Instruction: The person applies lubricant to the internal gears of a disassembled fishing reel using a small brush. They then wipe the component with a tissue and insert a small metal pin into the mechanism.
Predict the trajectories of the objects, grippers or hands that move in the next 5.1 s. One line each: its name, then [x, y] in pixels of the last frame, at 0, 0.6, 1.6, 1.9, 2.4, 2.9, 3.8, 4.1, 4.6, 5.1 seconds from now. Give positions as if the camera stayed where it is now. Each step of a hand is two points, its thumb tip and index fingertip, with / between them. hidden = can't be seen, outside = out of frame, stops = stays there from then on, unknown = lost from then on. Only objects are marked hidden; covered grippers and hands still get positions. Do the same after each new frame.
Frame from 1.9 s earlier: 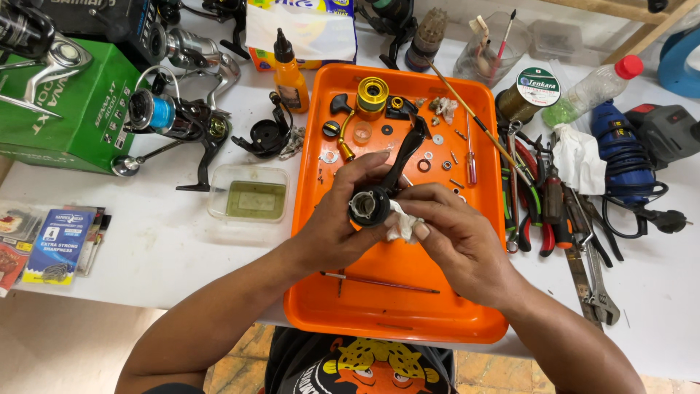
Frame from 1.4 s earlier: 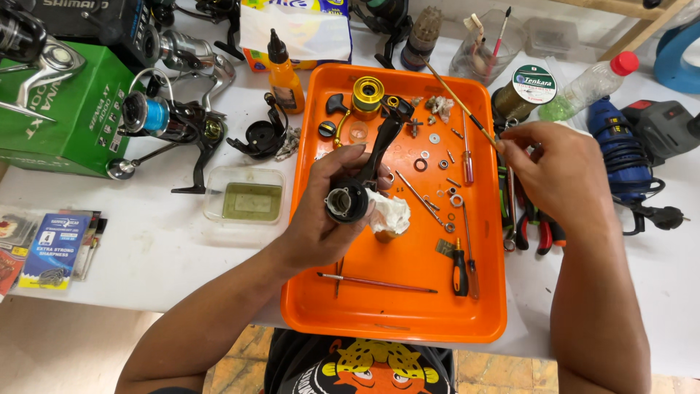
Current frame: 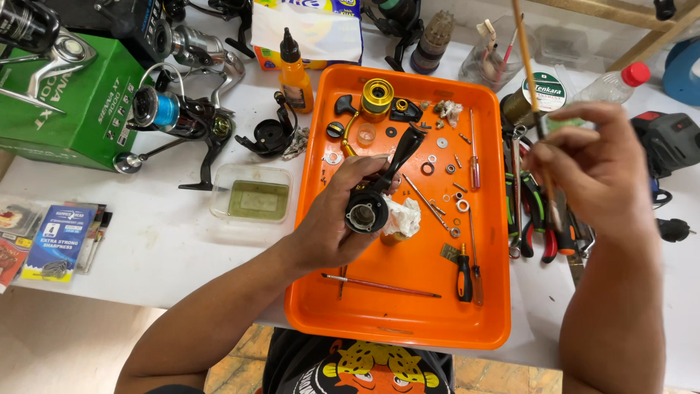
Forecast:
black fishing reel body: [374, 198] [362, 171] [377, 190] [374, 200] [376, 207] [374, 206] [371, 202] [372, 203] [378, 209] [378, 208]
long wooden-handled brush: [535, 109] [610, 197] [572, 216] [558, 214] [553, 206] [550, 208] [549, 205] [544, 202] [554, 203] [552, 204]
crumpled white tissue: [402, 218] [397, 202] [419, 205] [413, 201] [408, 200] [406, 196] [409, 192] [406, 203] stops
left hand: [382, 214]/[383, 166] [383, 199]/[371, 133] [389, 228]/[386, 147] [389, 236]/[384, 155] [393, 244]/[382, 162] [392, 241]/[379, 160] [389, 237]/[376, 157] [392, 240]/[376, 158] [397, 245]/[386, 165] [395, 242]/[386, 163]
right hand: [539, 151]/[559, 118] [696, 222]/[659, 233] [605, 226]/[571, 211] [570, 213]/[542, 210] [581, 204]/[546, 202] [578, 201]/[546, 203] [564, 202]/[532, 202] [569, 199]/[532, 198] stops

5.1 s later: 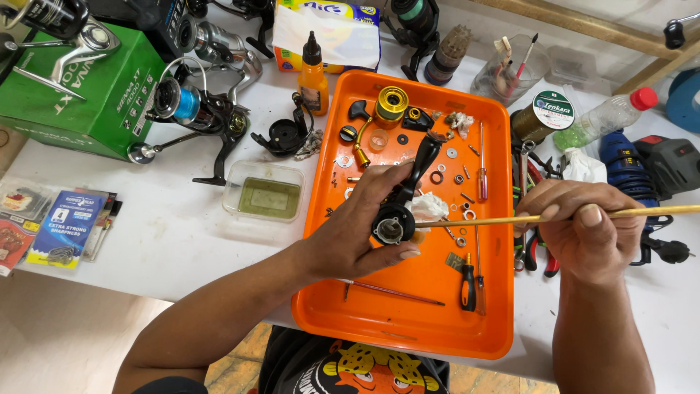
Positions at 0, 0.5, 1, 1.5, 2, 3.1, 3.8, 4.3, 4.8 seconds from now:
black fishing reel body: [397, 211] [397, 210] [397, 212] [386, 197] [400, 202] [404, 216] [401, 217] [393, 217] [392, 191]
long wooden-handled brush: [569, 217] [563, 210] [564, 210] [582, 206] [494, 199] [629, 166] [626, 176] [632, 169] [597, 180]
crumpled white tissue: [429, 208] [427, 211] [429, 212] [423, 207] [437, 219] [564, 175] [565, 186] [556, 181] [548, 178]
left hand: [412, 246]/[408, 168] [412, 247]/[410, 166] [412, 248]/[409, 169] [396, 231]/[394, 147] [393, 243]/[406, 150] [421, 267]/[411, 175] [420, 277]/[407, 173] [414, 272]/[406, 166] [365, 203]/[400, 143]
right hand: [582, 211]/[550, 214] [580, 204]/[547, 208] [578, 203]/[545, 209] [641, 197]/[591, 208] [440, 242]/[449, 206] [588, 166]/[608, 170] [586, 174]/[612, 184] [583, 157]/[608, 160] [563, 157]/[553, 163]

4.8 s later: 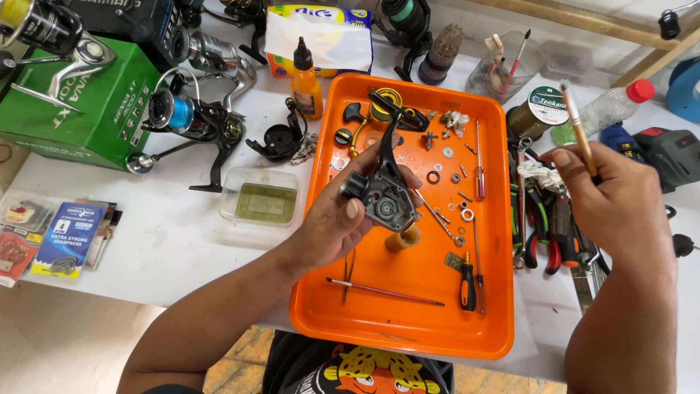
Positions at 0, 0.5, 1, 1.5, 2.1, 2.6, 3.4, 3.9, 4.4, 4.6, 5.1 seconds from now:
black fishing reel body: [384, 194] [366, 175] [360, 175] [367, 183] [387, 181] [409, 192] [417, 191] [417, 193] [410, 211] [420, 224] [420, 224]
long wooden-handled brush: [594, 175] [566, 145] [504, 132] [493, 129] [506, 134] stops
crumpled white tissue: [541, 175] [534, 169] [549, 172] [564, 176] stops
left hand: [356, 207]/[392, 145] [333, 186]/[372, 125] [342, 172]/[368, 139] [349, 188]/[376, 156] [370, 197]/[383, 143] [391, 216]/[400, 158] [398, 217]/[401, 158] [403, 227]/[402, 161] [424, 254]/[418, 179] [430, 263]/[424, 189] [428, 262]/[421, 188]
right hand: [559, 154]/[550, 160] [565, 149]/[553, 160] [497, 123]/[498, 123] [474, 121]/[491, 113] [463, 188]/[467, 168] [408, 214]/[430, 171] [429, 208]/[440, 168] [428, 212]/[439, 167] [407, 227]/[420, 185] [397, 244]/[407, 193] [394, 247]/[407, 193]

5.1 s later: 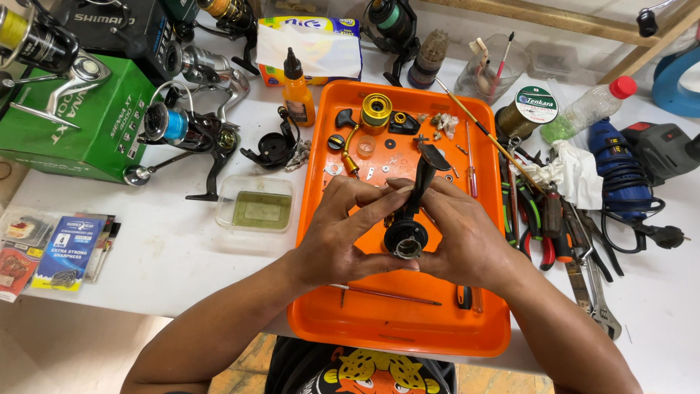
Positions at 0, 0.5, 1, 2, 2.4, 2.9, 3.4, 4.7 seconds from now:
black fishing reel body: [407, 224] [411, 201] [410, 200] [402, 181] [398, 176] [410, 192] [402, 204] [340, 151]
left hand: [417, 261]/[406, 189] [406, 240]/[394, 179] [397, 234]/[391, 173] [385, 209]/[383, 163] [380, 206]/[378, 160] [396, 227]/[393, 178] [391, 241]/[387, 189] [323, 165]/[337, 123]
right hand: [384, 248]/[394, 194] [411, 221]/[417, 167] [411, 217]/[415, 170] [434, 229]/[459, 147] [467, 193]/[475, 153] [416, 206]/[427, 168] [397, 226]/[420, 175] [478, 171]/[483, 154]

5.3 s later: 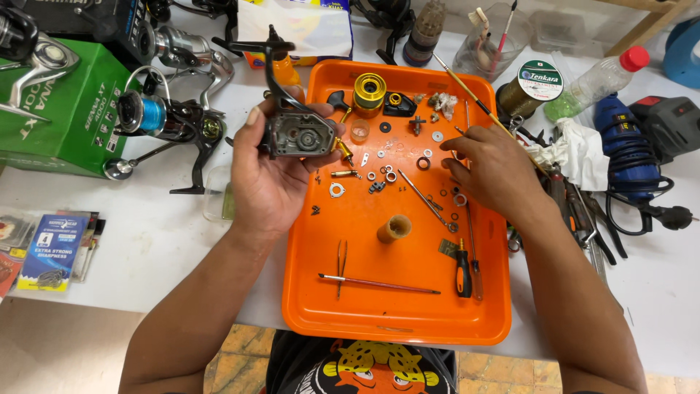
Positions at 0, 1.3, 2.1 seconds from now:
black fishing reel body: [299, 128] [340, 149] [366, 188]
small metal pin: [454, 155] [399, 155] [399, 180]
left hand: [260, 116]/[299, 98] [319, 144]/[336, 116] [366, 196]/[373, 150]
right hand: [445, 162]/[444, 147] [412, 157]/[411, 157] [410, 187]/[404, 173]

